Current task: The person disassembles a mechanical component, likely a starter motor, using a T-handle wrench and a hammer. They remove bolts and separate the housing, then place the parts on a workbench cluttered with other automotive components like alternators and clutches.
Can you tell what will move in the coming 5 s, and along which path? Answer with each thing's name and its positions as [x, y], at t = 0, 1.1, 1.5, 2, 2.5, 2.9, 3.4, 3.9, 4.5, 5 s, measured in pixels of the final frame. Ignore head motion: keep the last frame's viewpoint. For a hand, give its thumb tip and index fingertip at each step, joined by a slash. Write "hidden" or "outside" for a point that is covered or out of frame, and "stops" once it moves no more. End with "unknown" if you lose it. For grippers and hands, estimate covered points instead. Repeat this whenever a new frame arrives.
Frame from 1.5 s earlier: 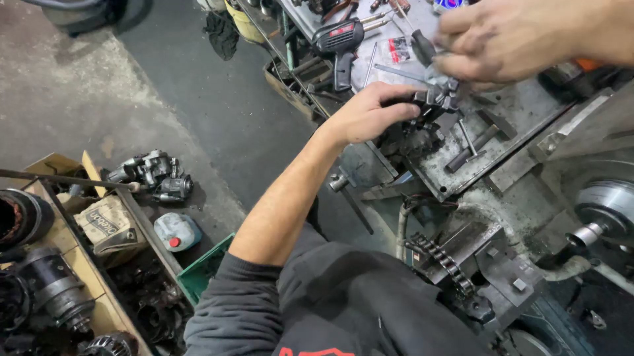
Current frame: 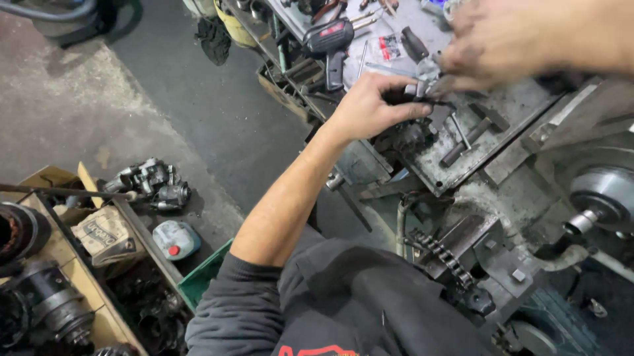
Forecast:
small metal bearing puller with sliding bar: [420, 91] [433, 94] [422, 95] [433, 88] [426, 95] [412, 94] [412, 91] [405, 92] stops
chrome T-handle socket wrench: [460, 132] [460, 132] [460, 132] [480, 141] [493, 148] [441, 138] [437, 134] [435, 131] [449, 125] [461, 119]
left hand: [426, 112]/[426, 95] [436, 116]/[430, 97] [433, 118]/[427, 97] [421, 115]/[420, 86] [414, 97]/[420, 87] [408, 100]/[413, 88] [417, 103]/[413, 93] [408, 105]/[406, 86] [412, 105]/[408, 90] [395, 110]/[407, 88]
right hand: [449, 101]/[457, 65] [438, 75]/[440, 42] [454, 109]/[470, 79] [458, 124]/[468, 116] [503, 136]/[490, 143] [449, 155]/[443, 133] [440, 152]/[438, 130] [444, 150]/[444, 132] [440, 122]/[442, 126] [457, 121]/[461, 125]

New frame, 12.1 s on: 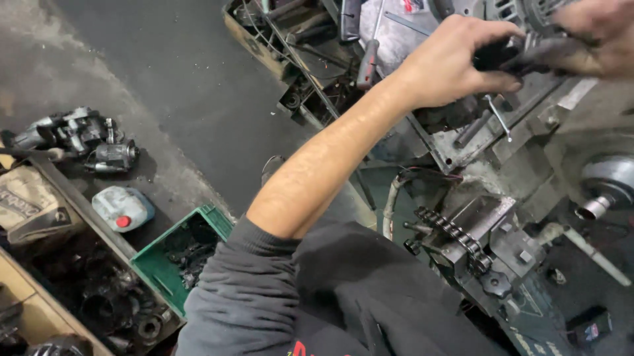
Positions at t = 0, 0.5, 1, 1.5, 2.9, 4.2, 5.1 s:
small metal bearing puller with sliding bar: [520, 49] [516, 59] [506, 86] [527, 131] [523, 213] [591, 260] [592, 260]
chrome T-handle socket wrench: [499, 117] [499, 117] hidden hidden hidden [486, 193] [478, 252]
left hand: [515, 89]/[525, 39] [509, 70]/[518, 46] [511, 116]/[518, 80] [489, 120]/[528, 111] [467, 159]/[502, 167] [599, 217]/outside [593, 248]/[555, 236]

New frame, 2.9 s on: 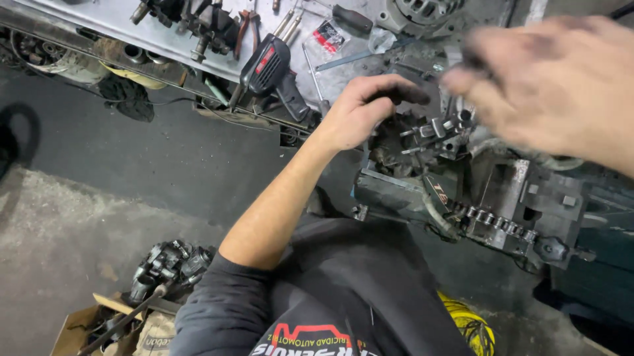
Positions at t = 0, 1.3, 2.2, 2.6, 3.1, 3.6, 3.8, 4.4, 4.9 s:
small metal bearing puller with sliding bar: [441, 131] [518, 131] [519, 131] [513, 121] [506, 119] [499, 128] [493, 127] [484, 133] [489, 136]
chrome T-handle socket wrench: hidden [471, 95] [498, 152] [481, 159] [492, 149] [495, 157] [498, 133] [495, 153] [500, 142]
left hand: [386, 111]/[417, 96] [502, 90]/[512, 50] [505, 124]/[501, 118] [498, 117]/[496, 110] [495, 113]/[496, 110] [483, 105]/[492, 120] [476, 102]/[487, 117] [499, 156]/[497, 129] [508, 149]/[499, 128]
right hand: [446, 130]/[471, 112] [499, 107]/[492, 100] [520, 146]/[496, 146] [509, 153]/[490, 151] [511, 143]/[495, 145] [507, 161]/[486, 150] [510, 131]/[505, 116] [558, 78]/[510, 97] [511, 117]/[527, 131]

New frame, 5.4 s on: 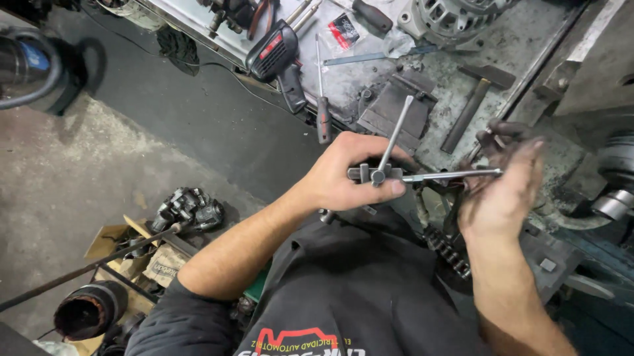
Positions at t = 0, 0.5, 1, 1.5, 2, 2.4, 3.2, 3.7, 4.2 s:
small metal bearing puller with sliding bar: [375, 174] [387, 177] [379, 170] [414, 152] [355, 56] [346, 54] [355, 43] [349, 52] [349, 52]
chrome T-handle socket wrench: [454, 175] [467, 173] [448, 220] [536, 241] [464, 183] [461, 128] [450, 102] stops
left hand: [397, 190]/[407, 165] [411, 192]/[415, 164] [404, 192]/[404, 175] [435, 180]/[415, 180] [332, 10]/[349, 17] [351, 64]/[341, 44] [357, 61]/[351, 45] [332, 199]/[344, 173] [344, 195]/[360, 191]
right hand: [550, 148]/[507, 142] [568, 181]/[549, 160] [502, 231]/[473, 224] [538, 267]/[536, 258] [472, 200]/[476, 188] [445, 166]/[457, 128] [363, 206]/[380, 201] [417, 203]/[431, 203] [391, 237]/[399, 218]

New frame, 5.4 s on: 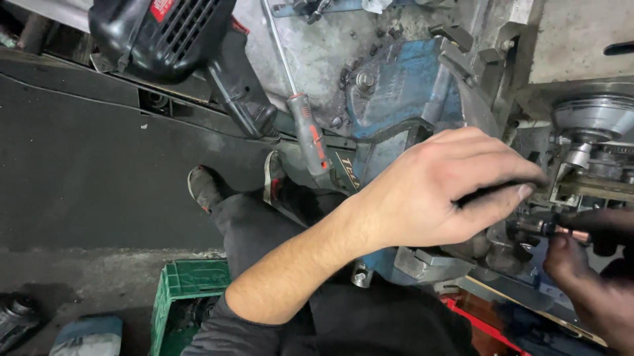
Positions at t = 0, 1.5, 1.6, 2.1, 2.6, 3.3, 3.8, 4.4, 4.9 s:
left hand: [521, 198]/[528, 183] [512, 213]/[530, 189] [514, 215]/[531, 195] [522, 220]/[531, 199] [516, 216]/[525, 195] [481, 212]/[490, 193] [433, 175]/[423, 154] [407, 116]/[384, 117] [409, 113]/[378, 145]
right hand: [558, 243]/[566, 221] [523, 217]/[546, 192] [524, 216]/[548, 190] [511, 225]/[534, 196] [507, 223]/[530, 193] [504, 219]/[525, 187] [509, 214]/[516, 184] [514, 202]/[513, 180] [503, 189]/[501, 169]

